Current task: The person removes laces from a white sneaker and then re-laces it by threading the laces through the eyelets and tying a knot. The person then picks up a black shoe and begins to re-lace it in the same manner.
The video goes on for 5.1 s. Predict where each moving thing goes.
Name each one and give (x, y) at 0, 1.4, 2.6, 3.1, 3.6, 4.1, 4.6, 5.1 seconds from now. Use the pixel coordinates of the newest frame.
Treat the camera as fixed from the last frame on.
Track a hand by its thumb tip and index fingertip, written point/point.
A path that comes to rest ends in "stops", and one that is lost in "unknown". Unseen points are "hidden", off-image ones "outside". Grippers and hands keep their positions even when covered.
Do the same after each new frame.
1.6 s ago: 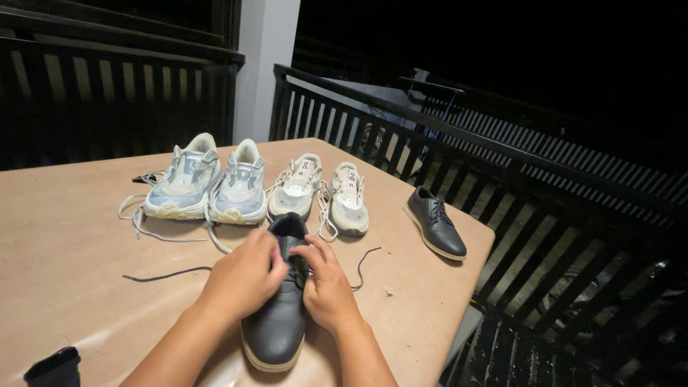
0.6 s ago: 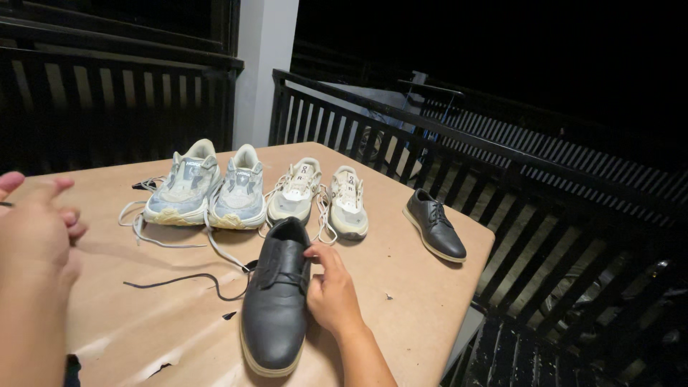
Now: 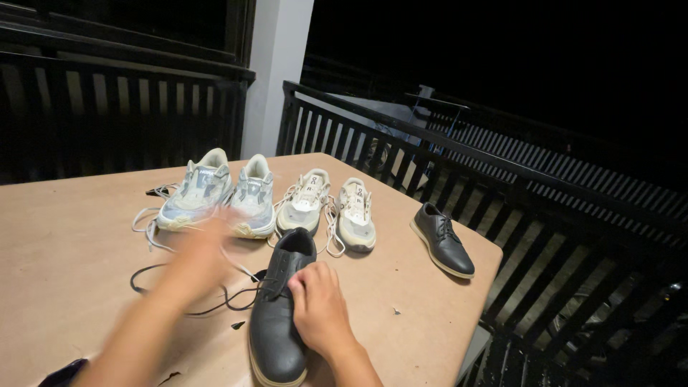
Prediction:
black leather shoe with tan sole: (281, 309) (288, 304) (285, 326) (280, 305) (288, 302) (281, 307) (283, 302) (287, 299)
black shoelace: (220, 304) (320, 295) (231, 291) (211, 248) (300, 293) (299, 249) (178, 264) (219, 311)
left hand: (232, 257)/(240, 219) (282, 282)/(283, 269) (315, 237)/(323, 242) outside/(0, 162) (307, 326)/(281, 294) (291, 233)/(285, 255) (196, 245)/(182, 250) (259, 283)/(245, 291)
right hand: (295, 283)/(298, 282) (379, 261)/(371, 259) (281, 310)/(305, 263) (272, 299)/(278, 269) (308, 270)/(302, 274) (292, 275)/(288, 275) (282, 304)/(303, 286) (263, 311)/(302, 250)

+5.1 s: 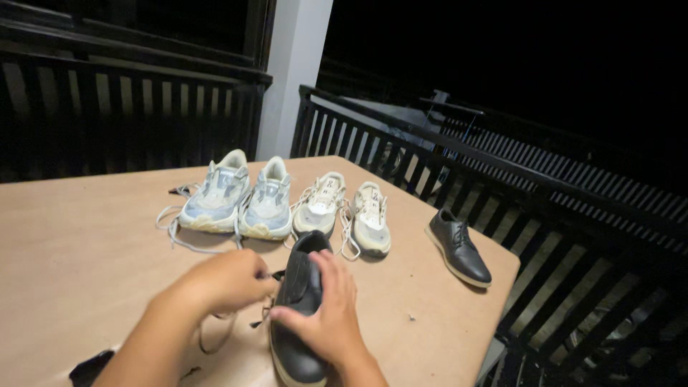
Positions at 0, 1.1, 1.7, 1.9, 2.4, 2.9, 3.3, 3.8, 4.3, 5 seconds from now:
black leather shoe with tan sole: (300, 306) (295, 319) (295, 319) (295, 319) (295, 319) (295, 319) (295, 319) (301, 310) (428, 283) (435, 239)
black shoelace: (231, 317) (305, 276) (311, 269) (317, 256) (304, 265) (305, 258) (293, 260) (259, 300) (334, 305) (412, 269)
left hand: (271, 290)/(257, 297) (253, 286)/(243, 291) (307, 301)/(316, 287) (297, 252)/(299, 273) (296, 233)/(307, 250) (289, 238)/(294, 255) (286, 246)/(297, 255) (276, 263)/(283, 274) (336, 283)/(343, 293) (400, 255)/(407, 265)
right hand: (275, 317)/(313, 257) (356, 264)/(346, 278) (338, 268)/(323, 270) (355, 261)/(339, 262) (289, 282)/(276, 269) (313, 272)/(301, 289) (290, 287)/(291, 270) (280, 359)/(339, 271) (408, 315)/(461, 264) (414, 269)/(448, 243)

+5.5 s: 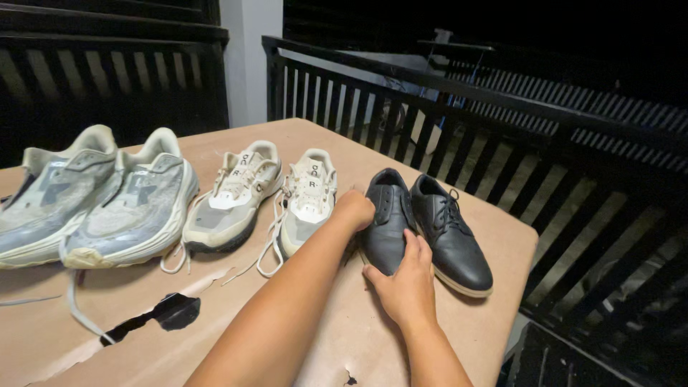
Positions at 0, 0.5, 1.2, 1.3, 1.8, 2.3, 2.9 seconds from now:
black leather shoe with tan sole: (387, 223) (397, 221) (402, 228) (402, 228) (402, 230) (399, 225) (383, 227)
black shoelace: (351, 247) (361, 225) (364, 235) (376, 238) stops
black leather shoe with tan sole: (451, 236) (451, 236) (451, 236) (468, 238) (456, 240) (463, 238) (487, 249)
left hand: (367, 198)/(362, 189) (377, 257)/(368, 232) (352, 237)/(363, 224) (353, 243)/(364, 236) (406, 239)/(394, 227) (404, 271)/(396, 240) (453, 260)/(434, 230)
right hand: (367, 268)/(412, 229) (381, 261)/(416, 227) (432, 240)/(448, 222) (448, 230)/(476, 211) (425, 263)/(470, 224) (428, 265)/(483, 229) (435, 273)/(490, 247)

